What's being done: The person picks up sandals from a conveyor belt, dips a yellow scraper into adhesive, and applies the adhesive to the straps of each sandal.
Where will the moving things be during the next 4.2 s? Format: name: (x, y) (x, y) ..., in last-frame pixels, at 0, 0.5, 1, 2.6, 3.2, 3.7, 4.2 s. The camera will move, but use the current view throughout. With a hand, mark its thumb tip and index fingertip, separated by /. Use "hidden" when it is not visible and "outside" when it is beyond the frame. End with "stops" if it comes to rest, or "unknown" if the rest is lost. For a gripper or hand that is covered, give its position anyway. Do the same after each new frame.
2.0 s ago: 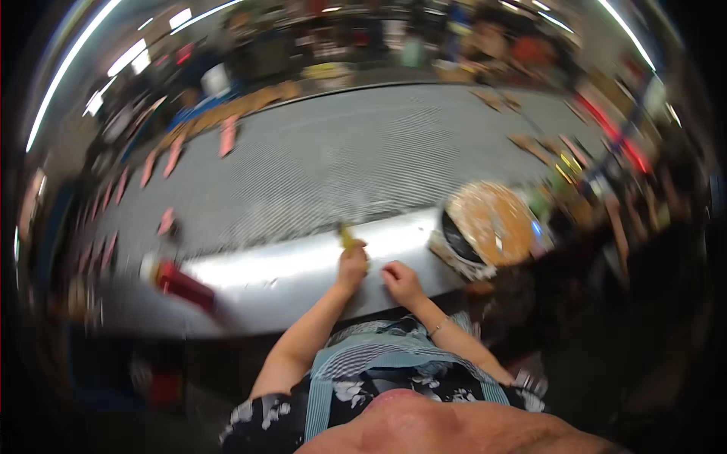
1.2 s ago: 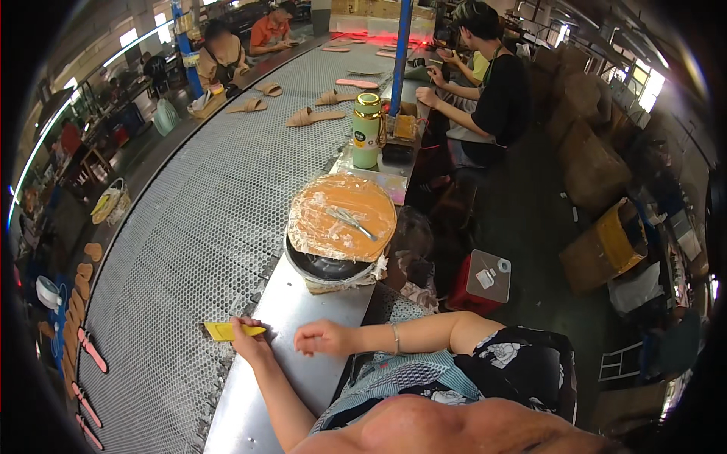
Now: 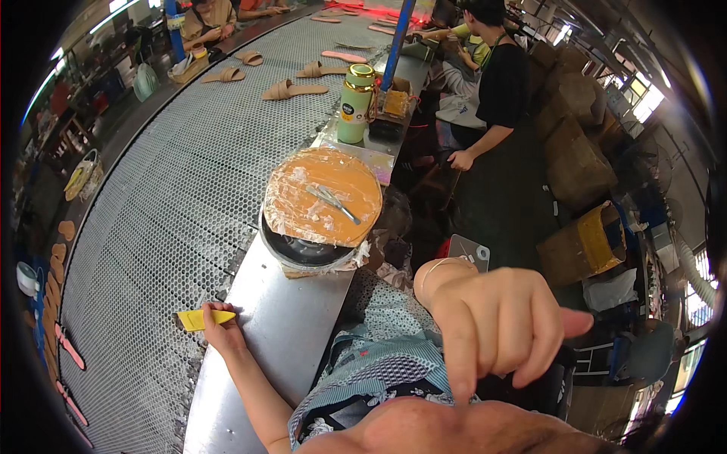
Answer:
yellow adhesive scraper brush: (204, 319) (203, 313) (203, 313) (207, 305) stops
left hand: (205, 304)/(210, 305) (211, 302)/(208, 298) (211, 300)/(208, 296) (215, 291)/(213, 288) stops
right hand: (595, 312)/(514, 377) (286, 326)/(289, 323) (281, 321)/(287, 319) unknown

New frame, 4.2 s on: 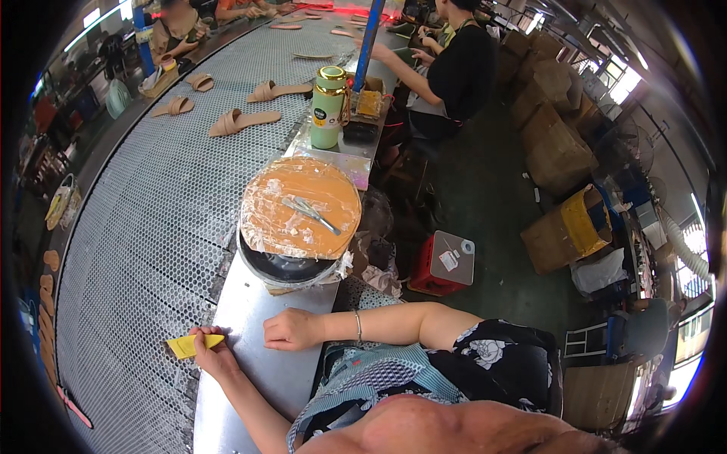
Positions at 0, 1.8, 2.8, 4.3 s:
right hand: (271, 346)/(277, 341) (271, 337)/(276, 331) (272, 337)/(276, 332) (272, 337)/(283, 328)

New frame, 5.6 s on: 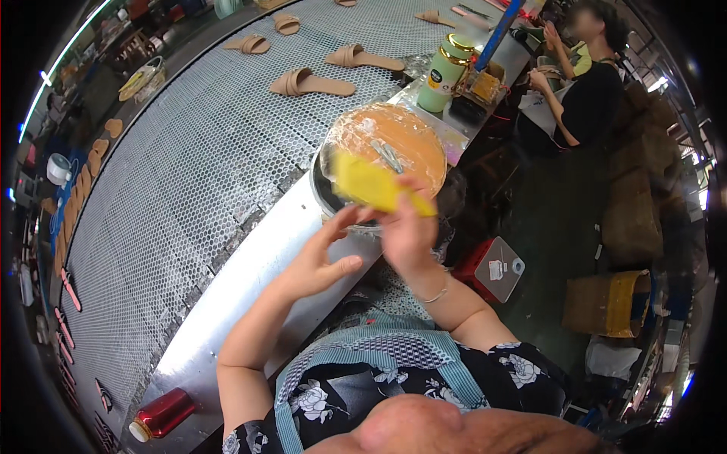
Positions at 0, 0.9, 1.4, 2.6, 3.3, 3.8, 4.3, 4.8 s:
yellow adhesive scraper brush: (377, 186) (504, 163) (407, 205) (353, 245) (351, 260) (345, 291) (346, 275) (370, 229)
tan sandal with pink underside: (310, 84) (303, 96) (273, 224) (304, 258) (311, 259) (310, 259) (312, 259) (269, 232)
left hand: (346, 247)/(345, 207) (297, 109)/(277, 110) (250, 242)/(235, 230) (263, 247)/(305, 226) (272, 246)/(312, 226) (271, 245)/(310, 226) (273, 246)/(309, 228) (255, 242)/(280, 224)
right hand: (402, 201)/(395, 185) (514, 167)/(516, 151) (399, 206)/(392, 191) (347, 246)/(339, 232) (341, 262)/(334, 251) (341, 294)/(327, 286) (335, 277)/(328, 267) (359, 236)/(351, 227)

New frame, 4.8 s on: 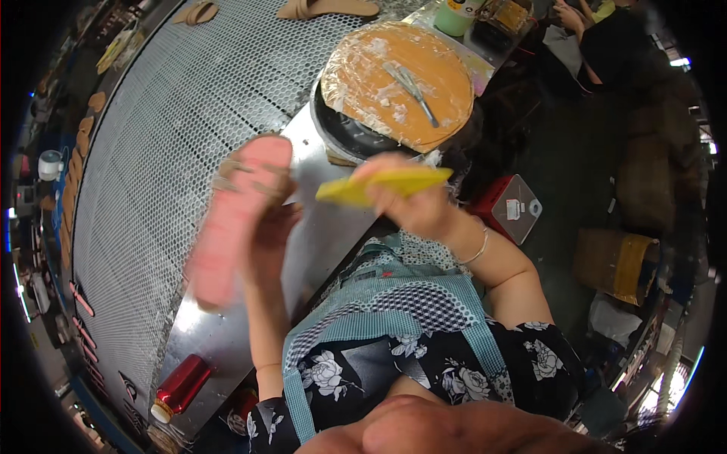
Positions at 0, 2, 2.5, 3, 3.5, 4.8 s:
yellow adhesive scraper brush: (381, 185) (350, 277) (355, 262) (357, 271) (359, 211) (335, 207)
tan sandal with pink underside: (235, 218) (305, 191) (307, 192) (301, 189) (255, 197) (148, 253)
left hand: (237, 211)/(266, 180) (267, 205)/(292, 195) (270, 208)/(294, 200) (266, 202)/(288, 193) (223, 207)/(247, 200) (216, 140)/(195, 138)
right hand: (365, 196)/(354, 184) (340, 269)/(330, 263) (348, 258)/(336, 248) (352, 273)/(334, 268) (354, 214)/(345, 204) (340, 202)/(322, 195)

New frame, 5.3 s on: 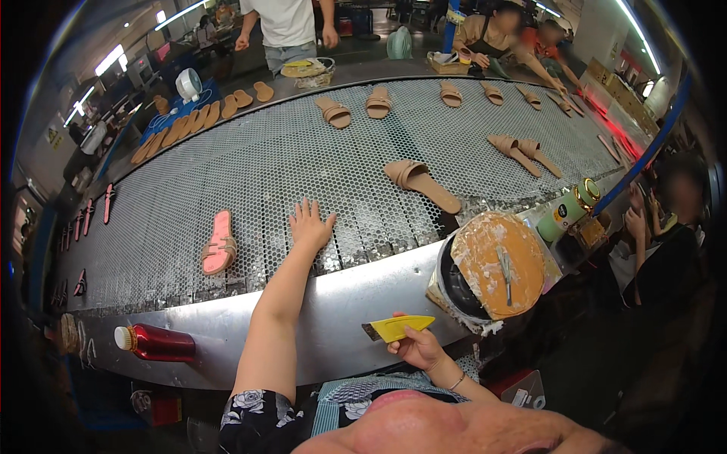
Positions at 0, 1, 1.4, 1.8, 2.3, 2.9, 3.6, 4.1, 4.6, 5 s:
yellow adhesive scraper brush: (399, 328) (411, 321) (416, 317) (420, 315) (428, 311) (435, 308) (440, 305) (444, 303) (442, 300) (447, 298)
right hand: (406, 326)/(393, 314) (420, 317)/(406, 306) (425, 314)/(411, 304) (431, 311)/(415, 301) (437, 307)/(422, 297) (443, 307)/(429, 296) unknown

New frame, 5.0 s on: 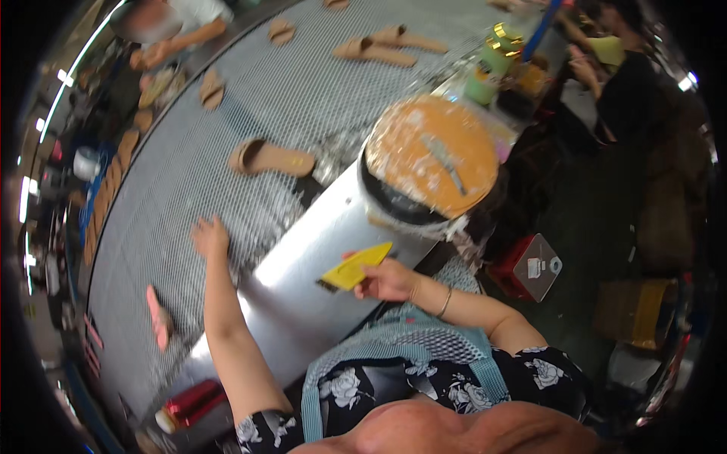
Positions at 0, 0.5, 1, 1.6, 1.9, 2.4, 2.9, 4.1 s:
yellow adhesive scraper brush: (356, 267) (355, 273) (380, 259) (417, 199) (440, 212) (387, 252) (391, 273) (396, 240)
tan sandal with pink underside: (271, 159) (257, 171) (254, 279) (283, 284) (301, 280) (340, 282) (348, 279) (349, 279)
left hand: (217, 216)/(200, 219) (255, 169)/(238, 173) (252, 259)/(235, 246) (301, 279)/(266, 257) (258, 261)/(295, 229) (298, 253)/(344, 231) (305, 252)/(349, 230) (309, 252)/(349, 231)
right hand: (362, 268)/(342, 258) (362, 274)/(343, 263) (381, 260)/(369, 245) (409, 209)/(405, 201) (430, 210)/(423, 204) (383, 250)/(367, 239) (379, 273)/(371, 261) (388, 244)/(375, 236)

